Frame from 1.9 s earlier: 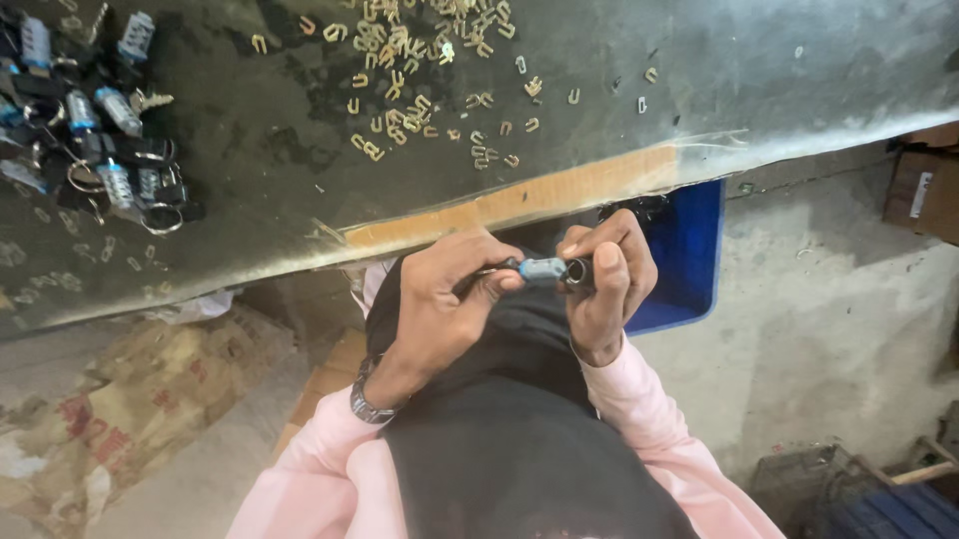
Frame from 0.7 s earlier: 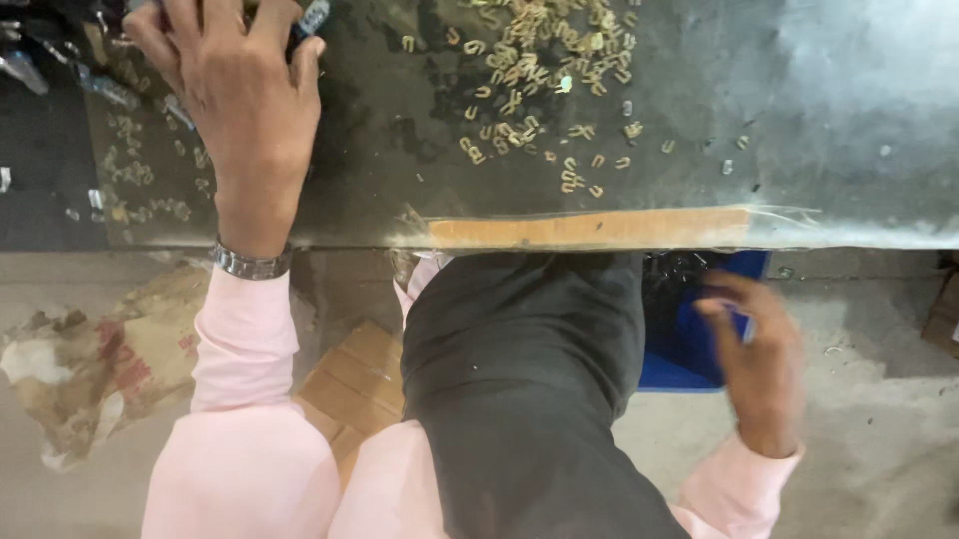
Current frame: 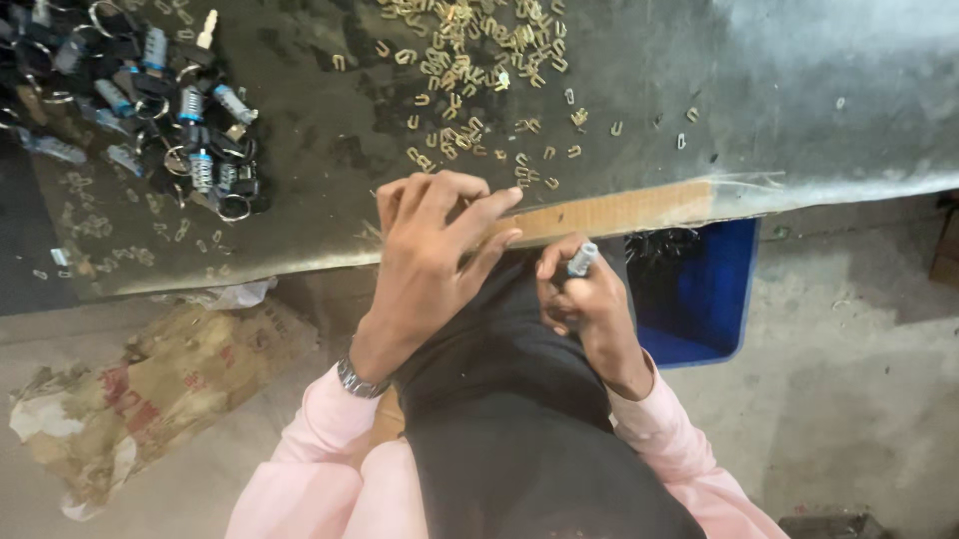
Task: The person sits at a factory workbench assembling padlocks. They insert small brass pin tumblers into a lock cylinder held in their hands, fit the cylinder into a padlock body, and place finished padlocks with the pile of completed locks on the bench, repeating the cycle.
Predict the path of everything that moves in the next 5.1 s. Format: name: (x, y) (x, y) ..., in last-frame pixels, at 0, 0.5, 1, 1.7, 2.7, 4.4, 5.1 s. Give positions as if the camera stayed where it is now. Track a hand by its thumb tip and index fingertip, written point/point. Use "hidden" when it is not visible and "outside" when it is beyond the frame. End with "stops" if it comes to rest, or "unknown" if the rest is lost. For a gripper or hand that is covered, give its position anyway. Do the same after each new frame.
silver and blue lock cylinder with keys: (581, 259) (583, 265) (577, 282) (556, 281) (547, 288) (496, 269) (552, 301)
small brass U-shaped tumbler: hidden (546, 195) (519, 269) (556, 283) (544, 290) hidden hidden
left hand: (516, 231)/(519, 186) (545, 264)/(544, 198) (516, 272)/(510, 264) (541, 288)/(547, 277) (532, 289)/(529, 282) (473, 290)/(501, 261) (531, 314)/(527, 303)
right hand: (555, 278)/(546, 270) (588, 276)/(559, 283) (573, 288)/(554, 290) (564, 302)/(541, 301) (556, 305)/(531, 309) unknown

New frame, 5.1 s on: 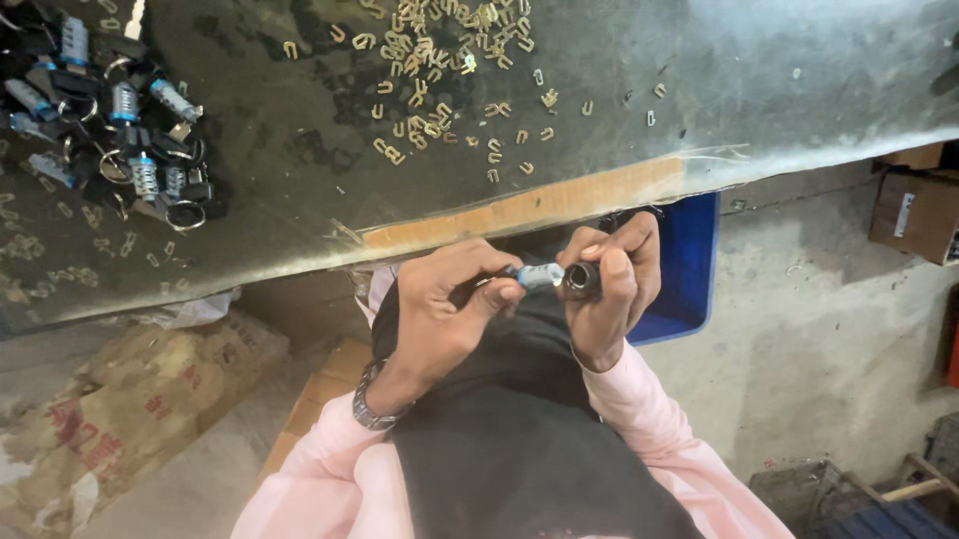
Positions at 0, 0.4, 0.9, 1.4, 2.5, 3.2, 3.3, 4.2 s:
silver and blue lock cylinder with keys: (538, 275) (551, 286) (565, 288) hidden hidden hidden hidden hidden
silver and blue lock cylinder with keys: (174, 100) (174, 100) (174, 100) (170, 79) (575, 248) (563, 266) (561, 266) (560, 256)
small brass U-shaped tumbler: hidden hidden hidden hidden (503, 256) (540, 247) (548, 254) (558, 248)
left hand: (523, 283)/(516, 274) (523, 306)/(532, 286) (512, 300)/(518, 266) (166, 119)/(152, 86) (491, 258)/(486, 242) (529, 260)/(532, 233) (528, 261)/(529, 233) (544, 255)/(544, 244)
right hand: (615, 249)/(606, 248) (578, 251)/(581, 267) (621, 258)/(617, 278) (646, 259)/(649, 248) (599, 243)/(546, 252) (573, 284)/(557, 262) (571, 286)/(553, 265) (586, 266)/(566, 262)

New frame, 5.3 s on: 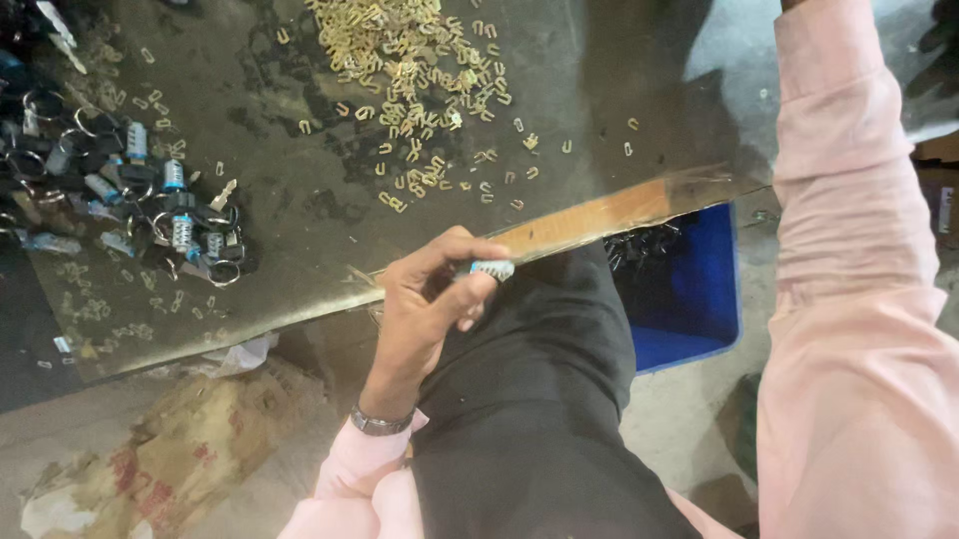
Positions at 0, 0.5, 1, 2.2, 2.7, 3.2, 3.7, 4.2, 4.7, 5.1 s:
silver and blue lock cylinder with keys: (490, 269) (502, 270) (542, 293) (567, 301) (575, 307) hidden hidden hidden hidden hidden
black tubular lock body: hidden (763, 199) (601, 291) (590, 300) (592, 309) hidden hidden hidden hidden hidden
silver and blue lock cylinder with keys: (183, 232) (183, 232) (183, 232) (183, 232) (183, 232) (183, 232) (183, 232) (191, 216) (199, 199) (206, 186)
left hand: (491, 284)/(498, 255) (492, 291)/(505, 288) (529, 296)/(525, 290) (543, 311)/(545, 302) (570, 324)/(570, 296) (255, 231)/(238, 215) (231, 234)/(172, 212) (228, 219)/(212, 182) (239, 197)/(231, 158) (222, 197)/(210, 187)

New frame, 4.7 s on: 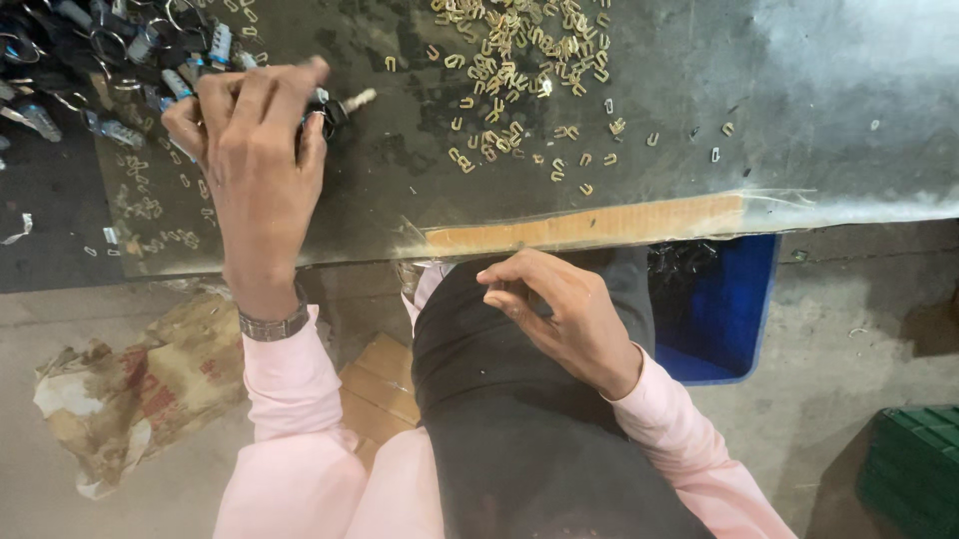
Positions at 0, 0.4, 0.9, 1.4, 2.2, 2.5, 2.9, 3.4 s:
silver and blue lock cylinder with keys: (280, 121) (288, 110) (311, 102) (615, 286) (622, 276) (607, 264) stops
small brass U-shaped tumbler: hidden hidden hidden hidden (553, 258) (574, 261) (589, 269) (584, 270)
left hand: (314, 128)/(317, 85) (297, 125)/(290, 111) (322, 115)/(300, 125) (565, 304)/(563, 259) (537, 262)/(545, 250) (556, 263)/(560, 251) (569, 269)/(580, 256) (566, 268)/(576, 261)
right hand: (489, 303)/(489, 278) (492, 301)/(493, 277) (495, 297)/(488, 276) (595, 290)/(577, 259) (614, 295)/(618, 271) (616, 280)/(599, 272) (623, 292)/(604, 275) (622, 286)/(615, 275)

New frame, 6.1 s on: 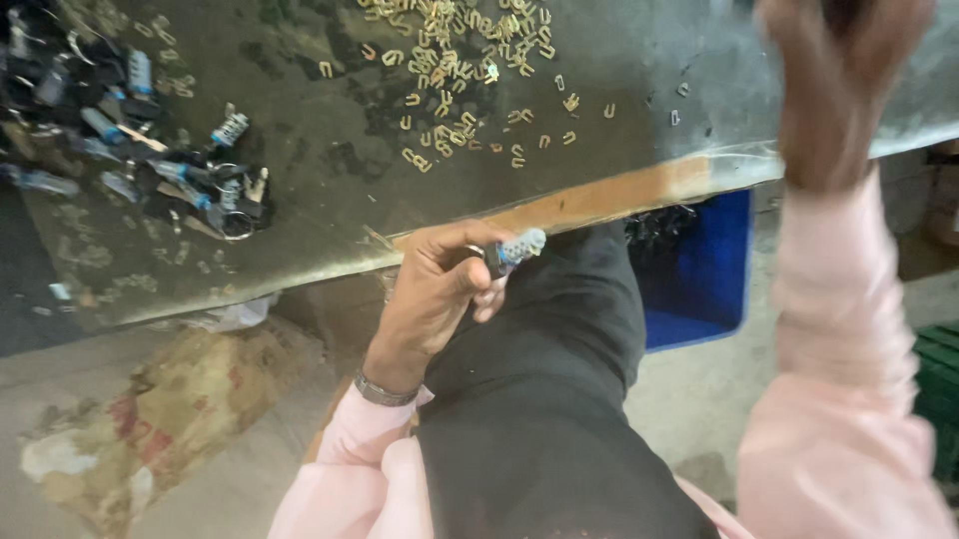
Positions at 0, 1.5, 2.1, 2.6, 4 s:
silver and blue lock cylinder with keys: (520, 247) (677, 261) hidden hidden hidden
black tubular lock body: (839, 15) (709, 263) hidden hidden hidden
silver and blue lock cylinder with keys: (229, 129) (229, 129) (281, 146) (588, 251) (567, 247)
small brass U-shaped tumbler: hidden hidden hidden (526, 147) (562, 243)
left hand: (490, 266)/(514, 237) (380, 218)/(380, 204) (307, 163)/(286, 154) (544, 230)/(525, 158) (541, 254)/(547, 231)
right hand: outside (728, 235)/(709, 249) (561, 281)/(575, 239) (574, 269)/(574, 244) (581, 264)/(578, 248)

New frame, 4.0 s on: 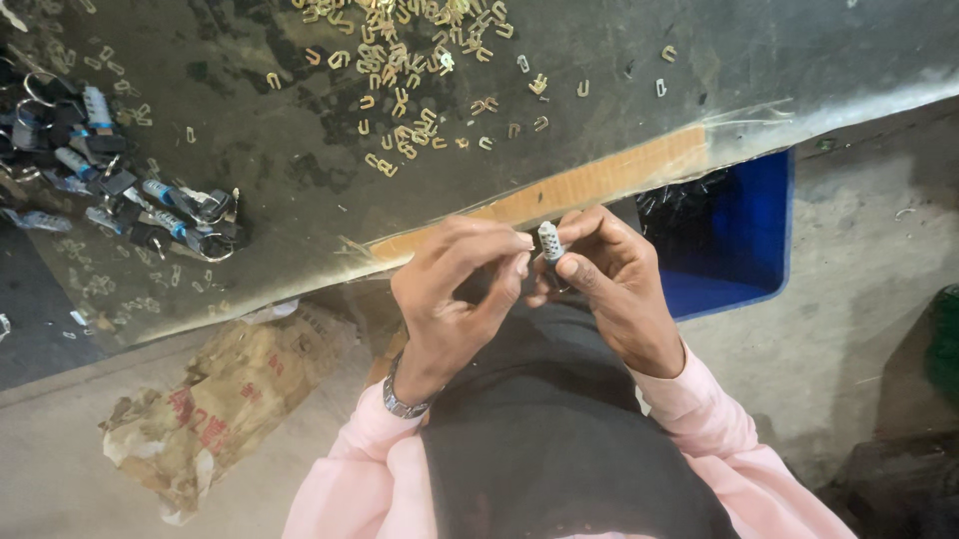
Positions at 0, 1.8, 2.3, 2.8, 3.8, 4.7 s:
silver and blue lock cylinder with keys: (550, 241) (461, 267) (529, 275) (541, 276) hidden hidden
black tubular lock body: hidden outside (608, 263) (583, 276) (699, 232) hidden
silver and blue lock cylinder with keys: (159, 192) (159, 192) (159, 192) (159, 192) (159, 192) (588, 222)
left hand: (514, 255)/(515, 233) (449, 275)/(480, 240) (506, 281)/(514, 273) (527, 284)/(512, 261) (245, 213)/(216, 186) (465, 293)/(443, 257)
right hand: (563, 260)/(561, 242) outside (659, 251)/(630, 227) (603, 242)/(605, 245) (717, 219)/(737, 214) (541, 221)/(501, 223)

